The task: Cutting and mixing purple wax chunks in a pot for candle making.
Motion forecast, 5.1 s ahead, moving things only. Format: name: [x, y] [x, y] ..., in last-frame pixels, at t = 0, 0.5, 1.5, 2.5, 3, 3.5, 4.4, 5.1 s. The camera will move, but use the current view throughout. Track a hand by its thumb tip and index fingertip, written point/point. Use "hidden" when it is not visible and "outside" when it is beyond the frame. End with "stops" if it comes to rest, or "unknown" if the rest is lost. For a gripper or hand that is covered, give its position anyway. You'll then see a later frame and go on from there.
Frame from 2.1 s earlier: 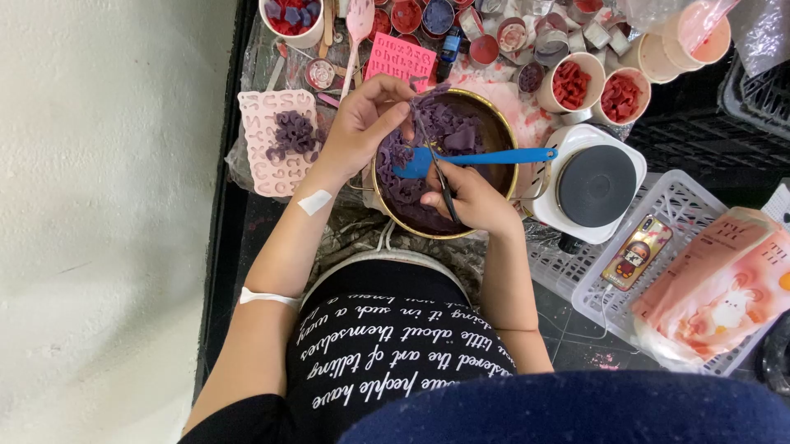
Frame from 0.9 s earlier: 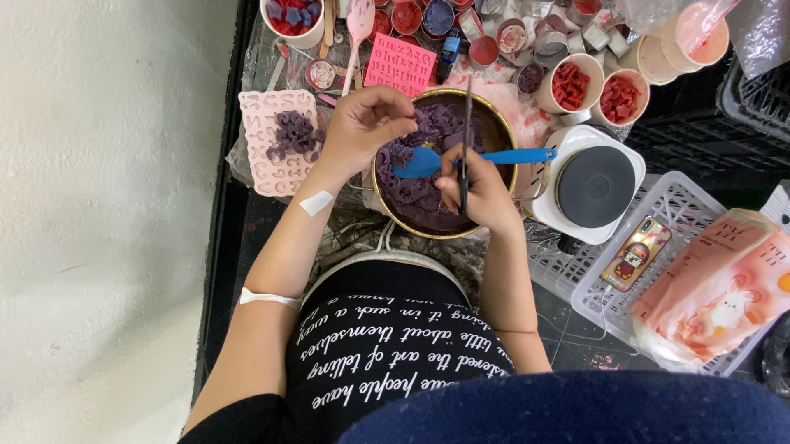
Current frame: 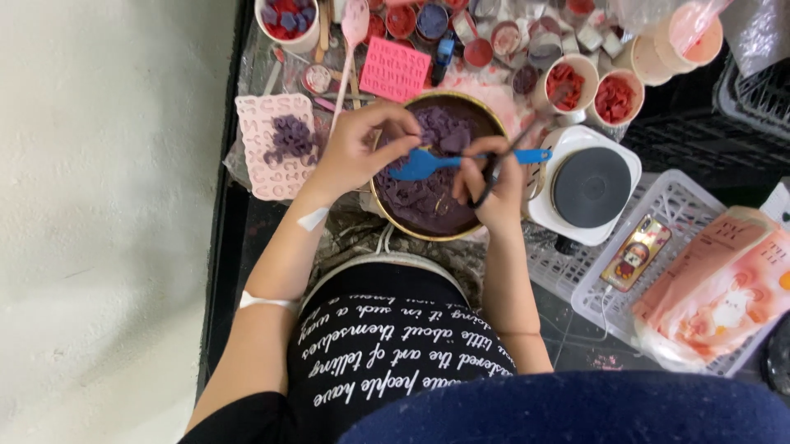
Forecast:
black-handled scissors: [500, 163] [433, 107] [462, 187] [461, 194] [456, 197] [455, 212] [459, 221] [461, 218]
purple wax piece: [422, 139] [306, 131] hidden hidden hidden hidden hidden hidden
purple wax piece: hidden hidden [438, 139] [441, 145] [448, 150] [436, 143] [444, 159] [447, 159]
left hand: [416, 144]/[417, 130] [303, 134]/[300, 119] [424, 146]/[424, 130] [427, 155]/[430, 139] [436, 159]/[438, 149] [422, 147]/[430, 135] [433, 161]/[439, 156] [432, 161]/[442, 154]
right hand: [465, 159]/[472, 152] [435, 141]/[453, 117] [463, 233]/[442, 210] [461, 239]/[444, 223] [438, 226]/[440, 223] [452, 245]/[452, 242] [458, 257]/[461, 248] [462, 259]/[462, 251]

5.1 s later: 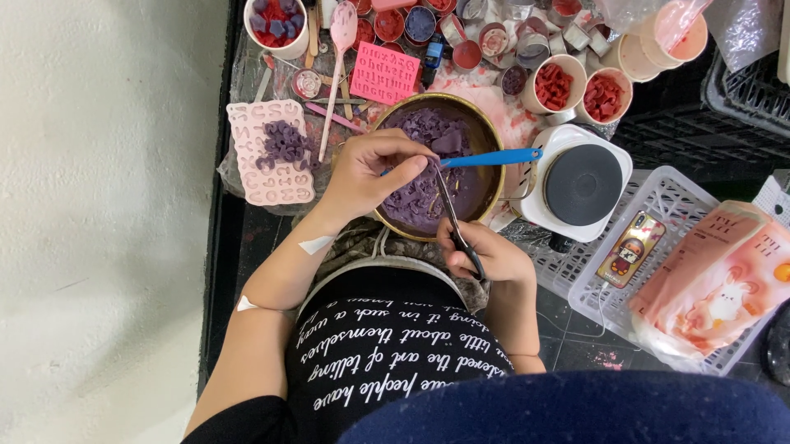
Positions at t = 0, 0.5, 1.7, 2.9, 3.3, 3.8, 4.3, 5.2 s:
purple wax piece: [434, 162] [434, 168] [420, 161] [436, 159] [433, 158] [437, 160] [440, 168] [446, 174]

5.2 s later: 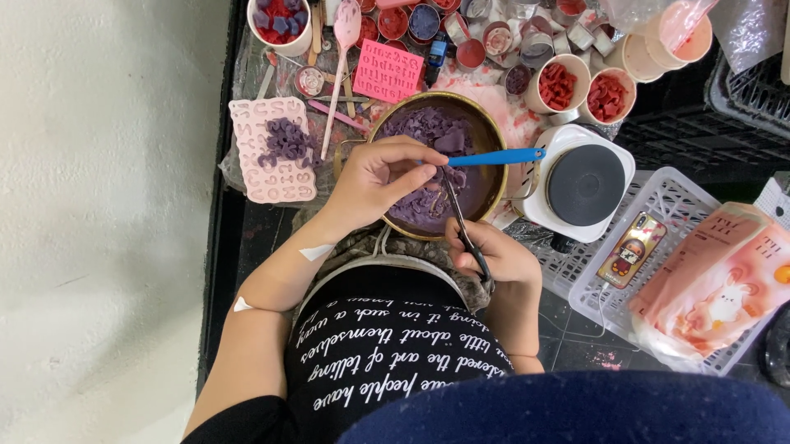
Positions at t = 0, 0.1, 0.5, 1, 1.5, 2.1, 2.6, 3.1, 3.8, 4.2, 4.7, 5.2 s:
black-handled scissors: [460, 224] [460, 224] [460, 222] [460, 223] [469, 213] [471, 207] [468, 205] [458, 221] [455, 215] [458, 217] stops
purple wax piece: [449, 174] [449, 173] [448, 174] [439, 172] [428, 166] hidden hidden hidden hidden hidden hidden hidden
purple wax piece: hidden hidden hidden hidden hidden hidden hidden [437, 159] [446, 164] [446, 160] [450, 157] [458, 155]
left hand: [429, 174]/[442, 160] [430, 172]/[442, 156] [435, 183]/[447, 152] [428, 183]/[454, 158] [422, 179]/[426, 159] [305, 132]/[300, 128] [384, 136]/[386, 125] [424, 171]/[421, 166] [437, 175]/[434, 176] [432, 177]/[434, 169] [436, 176]/[440, 165] [441, 168]/[448, 141]
right hand: [464, 261]/[467, 251] [463, 259]/[467, 250] [460, 261]/[462, 250] [462, 261]/[466, 251] [465, 249]/[466, 242] [462, 241]/[463, 235] [457, 240]/[459, 236] [459, 261]/[447, 243] [456, 254]/[444, 242] [459, 256]/[451, 244] [455, 256]/[455, 246] [453, 254]/[454, 241]

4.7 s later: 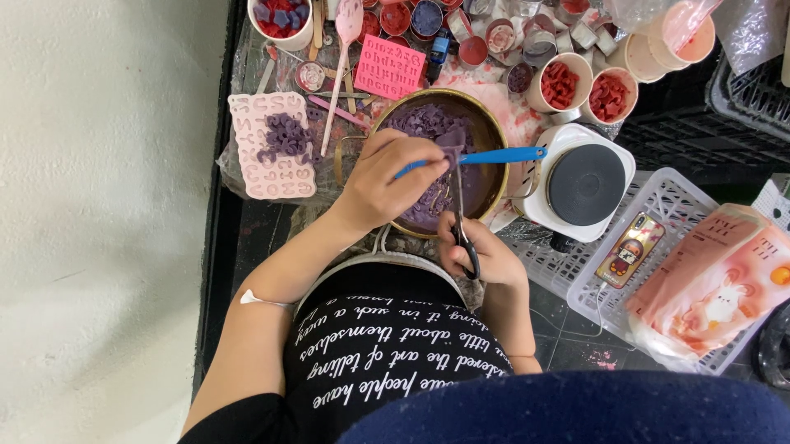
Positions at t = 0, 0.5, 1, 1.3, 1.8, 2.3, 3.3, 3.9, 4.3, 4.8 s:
black-handled scissors: [459, 217] [462, 215] [458, 216] [458, 218] [465, 210] [452, 219] [454, 218] [484, 202] [456, 221] [453, 215]
purple wax piece: [452, 155] [460, 153] [451, 157] [447, 160] [431, 140] [437, 148] [438, 161] [412, 134] [427, 154] [445, 161]
left hand: [437, 174]/[442, 163] [442, 166]/[449, 139] [437, 160]/[454, 145] [436, 160]/[452, 154] [422, 144]/[437, 123] [425, 155]/[427, 138] [428, 159]/[438, 156] [403, 141]/[417, 119] [416, 161]/[418, 150] [432, 167]/[439, 159]
right hand: [455, 255]/[454, 245] [453, 252]/[453, 240] [445, 252]/[453, 243] [450, 256]/[455, 246] [454, 246]/[458, 238] [441, 259]/[449, 246] [461, 256]/[455, 251] [483, 238]/[470, 233] [442, 268]/[444, 242] [438, 250]/[443, 235]

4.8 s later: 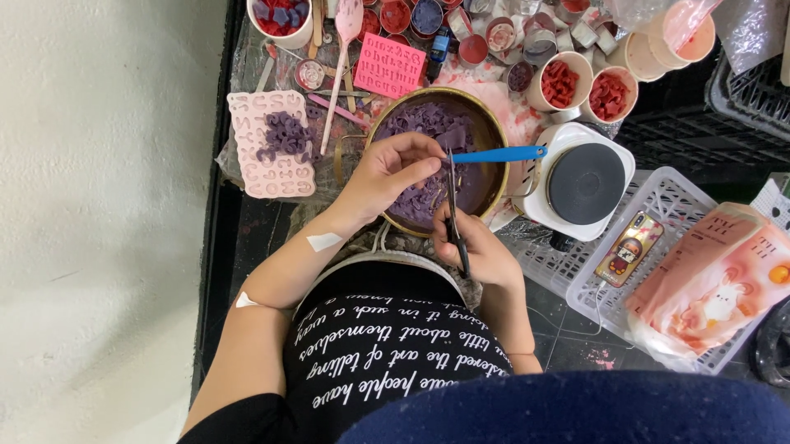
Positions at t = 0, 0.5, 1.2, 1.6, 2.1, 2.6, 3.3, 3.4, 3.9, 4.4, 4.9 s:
black-handled scissors: [453, 215] [451, 210] [450, 215] [450, 214] [452, 216] [451, 216] [467, 205] [467, 204] [468, 204] [478, 207] [468, 211]
left hand: [433, 166]/[440, 158] [430, 163]/[431, 157] [431, 165]/[430, 157] [435, 170]/[432, 161] [438, 168]/[437, 157] [440, 165]/[437, 157] [381, 131]/[379, 127] [377, 154]/[380, 143] [379, 181]/[373, 154] [391, 135]/[380, 128] [430, 130]/[435, 120]
right hand: [438, 250]/[444, 234] [436, 244]/[446, 241] [440, 251]/[443, 239] [436, 249]/[443, 241] [439, 254]/[443, 238] [437, 254]/[441, 238] [456, 248]/[451, 233] [457, 246]/[450, 230] [457, 244]/[448, 229] [476, 229]/[455, 229] [477, 237]/[445, 234]

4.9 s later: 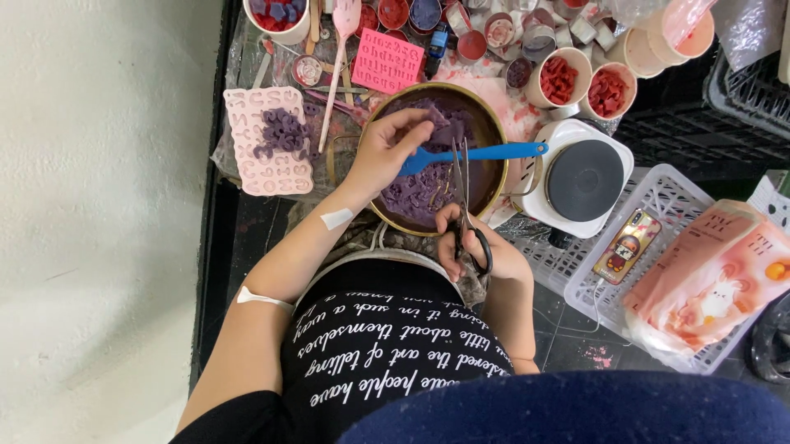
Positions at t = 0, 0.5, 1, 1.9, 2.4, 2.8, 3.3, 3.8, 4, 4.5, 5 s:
purple wax piece: [437, 121] [441, 128] [444, 133] [443, 134] [444, 145] [446, 147] [456, 156] [453, 154] [440, 152] [434, 153] [443, 154]
left hand: [426, 130]/[431, 119] [428, 134]/[429, 121] [435, 142]/[427, 131] [431, 143]/[435, 128] [434, 148]/[444, 135] [434, 155]/[437, 144] [444, 170]/[445, 162] [434, 164]/[442, 148] [431, 162]/[434, 140] [425, 151]/[435, 129] [431, 158]/[435, 140]
right hand: [475, 236]/[443, 233] [454, 238]/[441, 236] [447, 234]/[445, 235] [449, 237]/[449, 242] [446, 248]/[451, 248] [445, 250]/[449, 246] [434, 250]/[443, 241] [460, 250]/[456, 244] [456, 254]/[452, 248] [453, 258]/[448, 249] [445, 256]/[447, 253]

